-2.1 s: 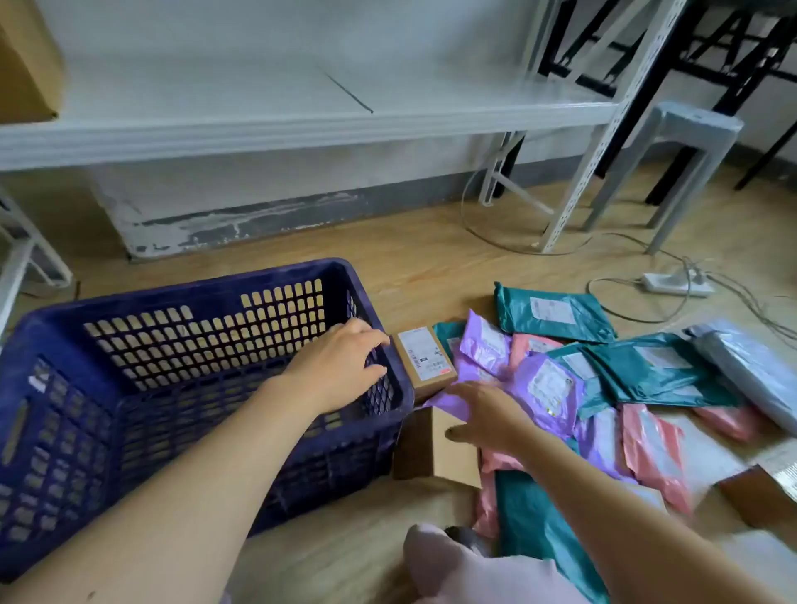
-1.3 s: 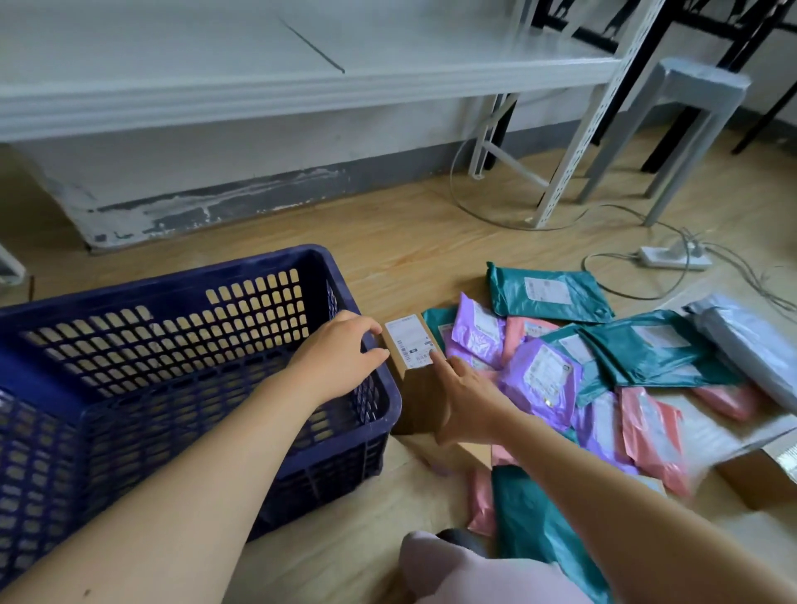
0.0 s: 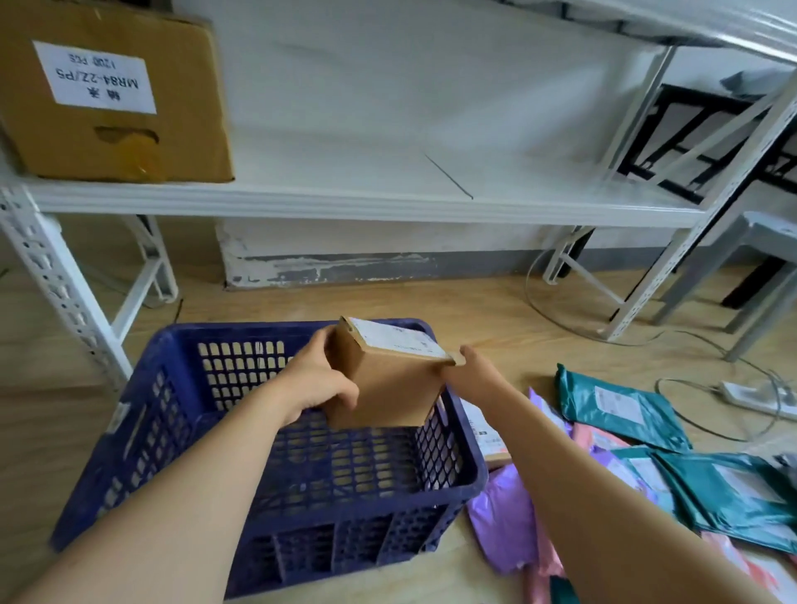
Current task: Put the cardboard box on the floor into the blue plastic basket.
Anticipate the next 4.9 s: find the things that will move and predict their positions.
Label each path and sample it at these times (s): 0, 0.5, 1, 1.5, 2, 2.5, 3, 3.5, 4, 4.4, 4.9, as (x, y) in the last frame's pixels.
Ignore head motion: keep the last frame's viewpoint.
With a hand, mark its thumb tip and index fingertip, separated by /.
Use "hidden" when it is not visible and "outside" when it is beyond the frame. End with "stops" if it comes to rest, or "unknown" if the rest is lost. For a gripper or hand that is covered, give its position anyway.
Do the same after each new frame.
small cardboard box with white label: (387, 374) (366, 375) (374, 396) (375, 393) stops
small cardboard box with red-marked label: (488, 438) (488, 438) (488, 438) (488, 438) (488, 438) (488, 438) (488, 438) (483, 426) (484, 420) (493, 408) (511, 370)
left hand: (355, 403)/(342, 330) (327, 403)/(317, 342) (361, 409)/(347, 392) (363, 399)/(358, 388) (365, 394)/(352, 380) (410, 347)/(413, 331) (491, 370)/(496, 355) (483, 390)/(491, 383) (481, 382)/(490, 377) (487, 375)/(498, 361) (481, 366)/(483, 331)
right hand: (441, 372)/(453, 348) (418, 384)/(407, 388) (391, 406)/(403, 405) (384, 395)/(398, 386) (396, 391)/(394, 378) (462, 344)/(444, 337) (532, 392)/(521, 385) (485, 442)/(499, 427) (465, 451)/(496, 410) (490, 440)/(507, 389) (531, 400)/(526, 335)

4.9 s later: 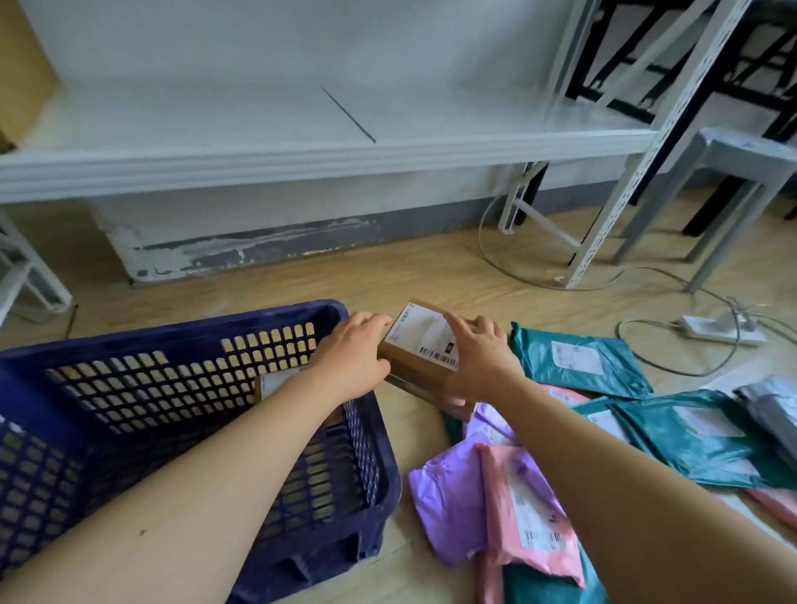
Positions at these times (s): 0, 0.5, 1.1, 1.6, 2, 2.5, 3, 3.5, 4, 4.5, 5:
small cardboard box with red-marked label: (428, 352) (359, 329) (251, 399) (285, 457) (295, 443) (302, 443) stops
left hand: (387, 356)/(391, 310) (319, 316)/(281, 294) (239, 362)/(237, 391) (264, 438)/(265, 445) (275, 459)/(275, 446) (275, 464)/(265, 442) (271, 405)/(266, 393) (376, 363)/(384, 339) (601, 464)/(612, 445) (594, 536)/(601, 507) (571, 541)/(580, 514)
right hand: (453, 387)/(446, 307) (368, 376)/(386, 271) (284, 439)/(262, 340) (306, 475)/(282, 405) (334, 435)/(311, 405) (322, 447)/(318, 429) (312, 403)/(299, 386) (461, 373)/(442, 361) (679, 488)/(656, 470) outside outside/(711, 603)

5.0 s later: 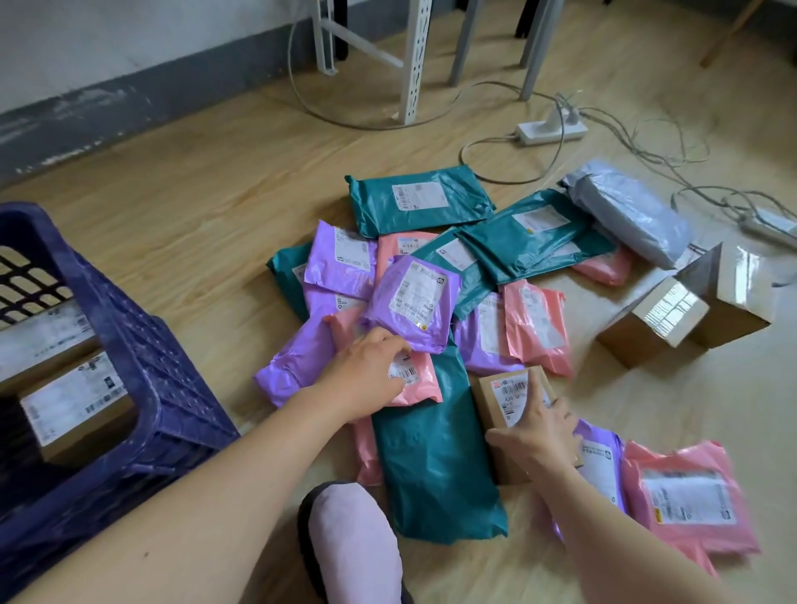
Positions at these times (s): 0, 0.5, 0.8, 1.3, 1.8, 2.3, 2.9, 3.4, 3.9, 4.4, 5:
brown cardboard box with white label: (517, 421) (470, 352) (338, 287) outside outside outside (56, 465) (91, 472) (103, 470) (109, 470) (114, 448)
left hand: (399, 375)/(409, 346) (370, 343)/(378, 291) (330, 371)/(265, 252) (87, 302)/outside outside outside (47, 461)/(72, 476) (75, 481)/(76, 500) (74, 473)/(61, 488) (68, 482)/(41, 478) outside/(4, 360)
right hand: (488, 435)/(533, 370) (441, 350)/(505, 270) (333, 282)/(422, 171) outside/(153, 116) outside outside (94, 422)/(106, 390) (131, 435)/(133, 396) (136, 451)/(128, 393) (136, 454)/(127, 393) (27, 384)/(9, 377)

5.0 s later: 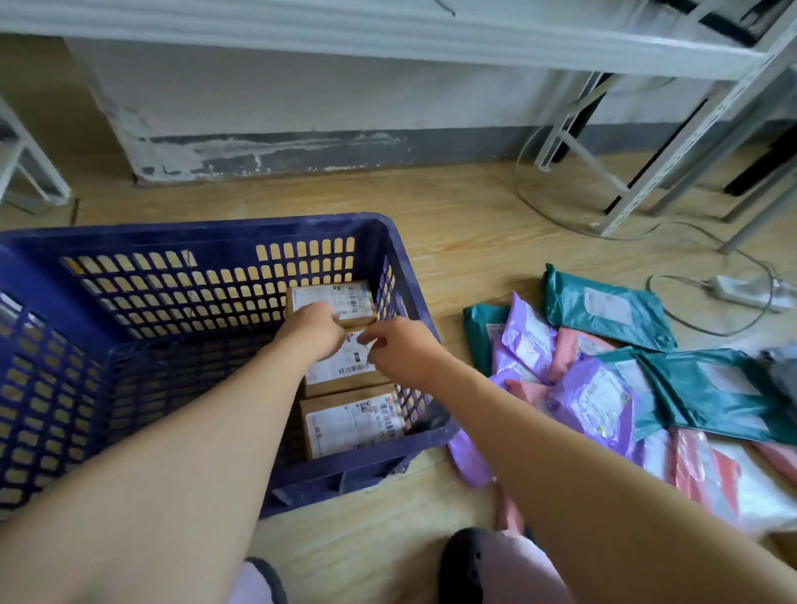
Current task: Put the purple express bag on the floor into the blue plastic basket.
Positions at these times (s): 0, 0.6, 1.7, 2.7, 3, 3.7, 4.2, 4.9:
purple express bag with white label: (594, 402) (594, 402) (594, 402) (618, 408) (613, 406) (610, 375) (615, 310) (409, 284)
left hand: (336, 329)/(338, 318) (592, 291)/(594, 281) outside (604, 457)/(578, 401) (580, 437)/(561, 398) (597, 376)/(565, 378) (599, 288)/(560, 295) (373, 287)/(352, 278)
right hand: (380, 350)/(356, 336) (660, 329)/(645, 310) outside (632, 475)/(633, 469) (616, 461)/(620, 453) (644, 438)/(644, 413) (660, 393)/(653, 374) (473, 356)/(461, 335)

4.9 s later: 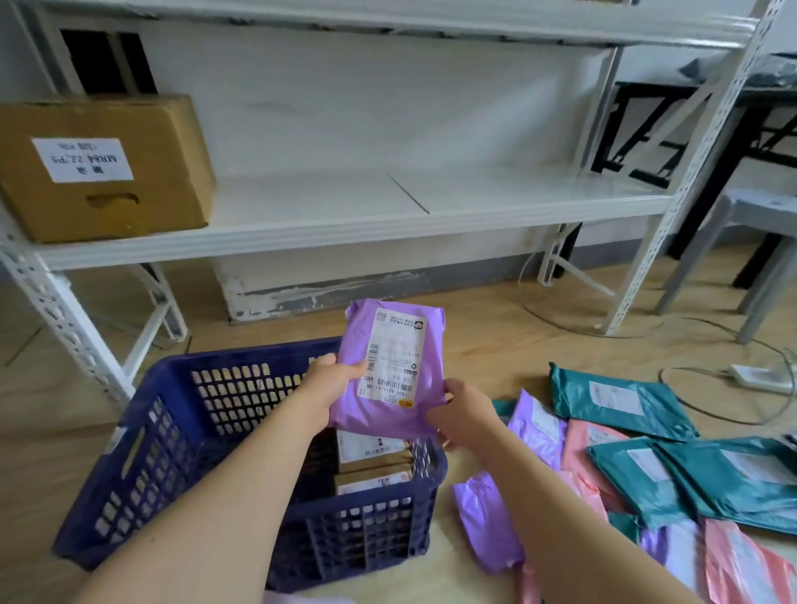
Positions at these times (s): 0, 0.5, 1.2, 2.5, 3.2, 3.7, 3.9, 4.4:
purple express bag with white label: (390, 367) (287, 377) (266, 436) (225, 478) (217, 463) stops
left hand: (369, 370)/(360, 368) (255, 381)/(253, 388) (226, 408)/(227, 420) (214, 496)/(227, 473) (285, 394)/(289, 386) (365, 369)/(373, 361) (413, 366)/(421, 359) (507, 444)/(514, 429)
right hand: (432, 411)/(426, 400) (302, 404)/(310, 398) (294, 381)/(288, 351) (250, 472)/(242, 467) (308, 396)/(297, 393) (403, 378)/(390, 375) (461, 380)/(444, 373) (573, 502)/(566, 481)

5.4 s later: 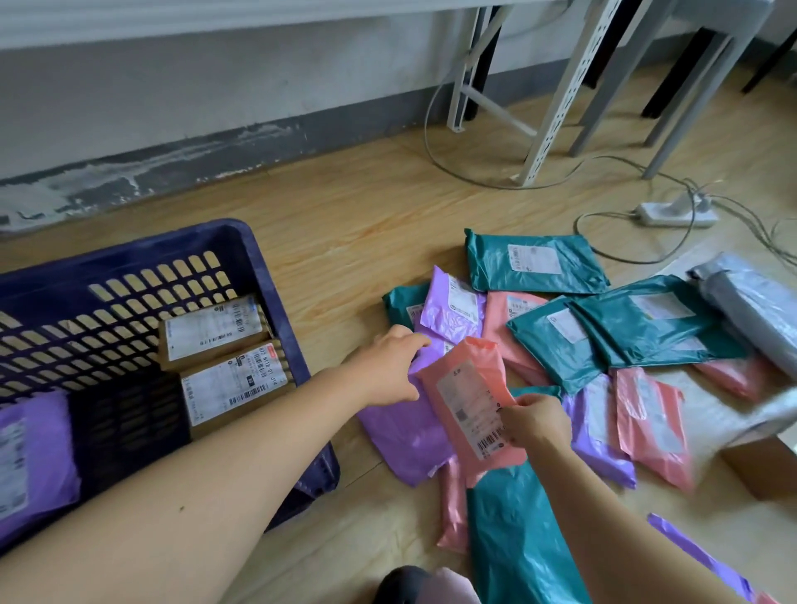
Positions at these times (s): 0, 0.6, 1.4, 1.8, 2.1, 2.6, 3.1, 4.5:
pink express bag with white label: (473, 405) (410, 348) (218, 298) (168, 340) (121, 370) (47, 329) outside (82, 427)
left hand: (419, 390)/(429, 335) (352, 329)/(359, 232) (66, 292)/(112, 308) (36, 326)/(68, 323) outside/(32, 335) outside outside (43, 430)/(58, 381)
right hand: (513, 420)/(502, 423) (457, 307)/(455, 311) (178, 237)/(145, 246) (191, 269)/(164, 264) (135, 285)/(122, 275) (132, 316)/(188, 268) outside/(36, 405) (93, 385)/(86, 375)

